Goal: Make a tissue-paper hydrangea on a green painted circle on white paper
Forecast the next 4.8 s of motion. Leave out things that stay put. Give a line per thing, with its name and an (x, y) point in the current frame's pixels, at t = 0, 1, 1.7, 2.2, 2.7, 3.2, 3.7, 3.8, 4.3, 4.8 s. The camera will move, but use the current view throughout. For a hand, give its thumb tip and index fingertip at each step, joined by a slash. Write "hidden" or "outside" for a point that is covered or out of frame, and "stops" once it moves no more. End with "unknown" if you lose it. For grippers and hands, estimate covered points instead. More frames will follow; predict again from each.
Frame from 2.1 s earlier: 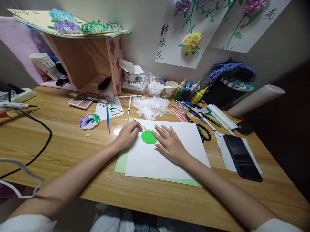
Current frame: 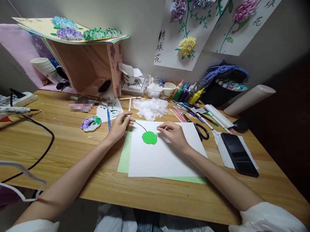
left hand: (134, 118)/(136, 117) (137, 124)/(141, 125) (138, 124)/(141, 125) (138, 123)/(141, 125) (139, 124)/(142, 125) (139, 124)/(143, 126) (145, 127)/(148, 127) (149, 130)/(152, 129) (153, 137)/(156, 132) (138, 124)/(142, 125)
right hand: (157, 129)/(156, 130) (160, 139)/(154, 137) (157, 141)/(153, 133) (157, 143)/(152, 136) (157, 142)/(153, 131) (156, 146)/(151, 135) (156, 143)/(150, 132) (154, 140)/(150, 126) (152, 137)/(148, 138) (155, 141)/(147, 136)

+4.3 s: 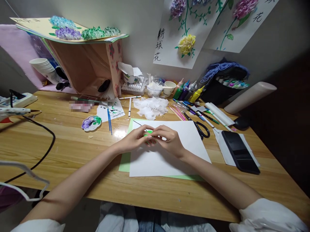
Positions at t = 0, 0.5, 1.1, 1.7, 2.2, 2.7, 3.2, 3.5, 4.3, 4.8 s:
left hand: (153, 136)/(157, 131) (138, 123)/(143, 124) (138, 124)/(143, 127) (138, 124)/(143, 128) (139, 125)/(143, 128) (139, 125)/(143, 128) (142, 127)/(143, 128) (144, 136)/(139, 126) (148, 140)/(142, 126) (149, 137)/(141, 124)
right hand: (152, 136)/(149, 137) (155, 139)/(148, 135) (153, 147)/(149, 143) (152, 150)/(148, 144) (155, 147)/(149, 144) (149, 146)/(148, 131) (152, 144)/(151, 128) (154, 144)/(153, 129) (153, 143)/(150, 128) (155, 144)/(149, 133)

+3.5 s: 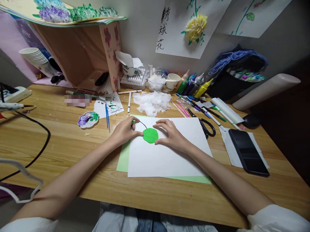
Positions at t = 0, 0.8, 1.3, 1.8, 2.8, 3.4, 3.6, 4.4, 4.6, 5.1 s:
left hand: (144, 134)/(139, 123) (149, 139)/(142, 123) (149, 135)/(141, 121) (140, 123)/(140, 122) (141, 125)/(140, 122) (142, 126)/(141, 121) (147, 130)/(141, 123) (149, 134)/(142, 123) (146, 127)/(141, 122) (138, 123)/(141, 122)
right hand: (155, 142)/(153, 127) (153, 142)/(150, 126) (155, 143)/(149, 131) (154, 148)/(148, 135) (153, 150)/(147, 137) (153, 150)/(146, 138) (154, 147)/(147, 136) (155, 143)/(150, 130) (155, 144)/(148, 130) (153, 157)/(143, 140)

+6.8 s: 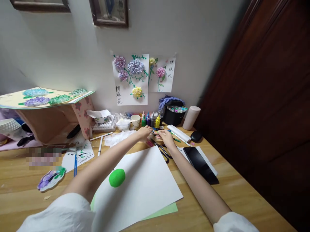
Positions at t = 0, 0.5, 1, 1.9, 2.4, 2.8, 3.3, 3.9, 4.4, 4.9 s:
small clear plastic bag: (153, 136) (154, 137) (155, 137) (154, 134) (156, 134) (157, 133) (155, 131) (158, 131) (155, 134) (155, 134)
right hand: (157, 130)/(158, 131) (157, 134)/(157, 133) (158, 134)/(158, 134) (154, 132)/(155, 130) (156, 130)/(154, 130) (154, 131)/(154, 128) (159, 128)/(157, 126) (160, 129)/(162, 131) (145, 144)/(146, 137) (115, 188)/(109, 182)

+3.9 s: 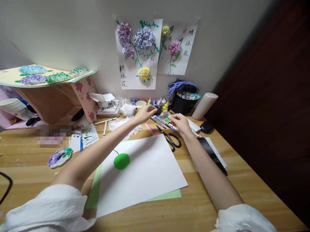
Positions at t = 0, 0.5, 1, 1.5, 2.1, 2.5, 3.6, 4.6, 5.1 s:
small green clay lump: (167, 120) (159, 123) stops
small clear plastic bag: (165, 118) (157, 122) stops
left hand: (158, 110)/(157, 112) (113, 157)/(114, 156) stops
right hand: (167, 116)/(169, 118) (150, 131)/(151, 124) (118, 171)/(113, 164) (119, 172)/(113, 167) (119, 171)/(113, 163) (123, 167)/(116, 158) (125, 168)/(119, 158) (125, 173)/(117, 161) (124, 180)/(115, 167)

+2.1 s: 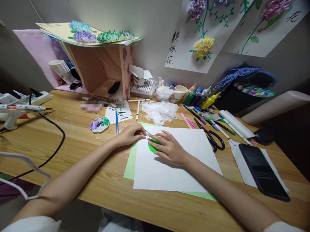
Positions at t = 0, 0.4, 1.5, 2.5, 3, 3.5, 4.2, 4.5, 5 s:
left hand: (146, 137)/(145, 136) (146, 137)/(145, 135) (146, 137)/(145, 136) (147, 137)/(145, 136) (147, 137)/(145, 136) (153, 139)/(156, 133) (156, 166)/(168, 151) (159, 168)/(169, 151) (157, 165)/(164, 145)
right hand: (155, 153)/(148, 143) (161, 150)/(153, 139) (160, 151)/(154, 140) (160, 156)/(153, 142) (159, 163)/(151, 148) (172, 145)/(162, 139) (179, 138)/(168, 139) (179, 136)/(168, 137) (168, 146)/(161, 144)

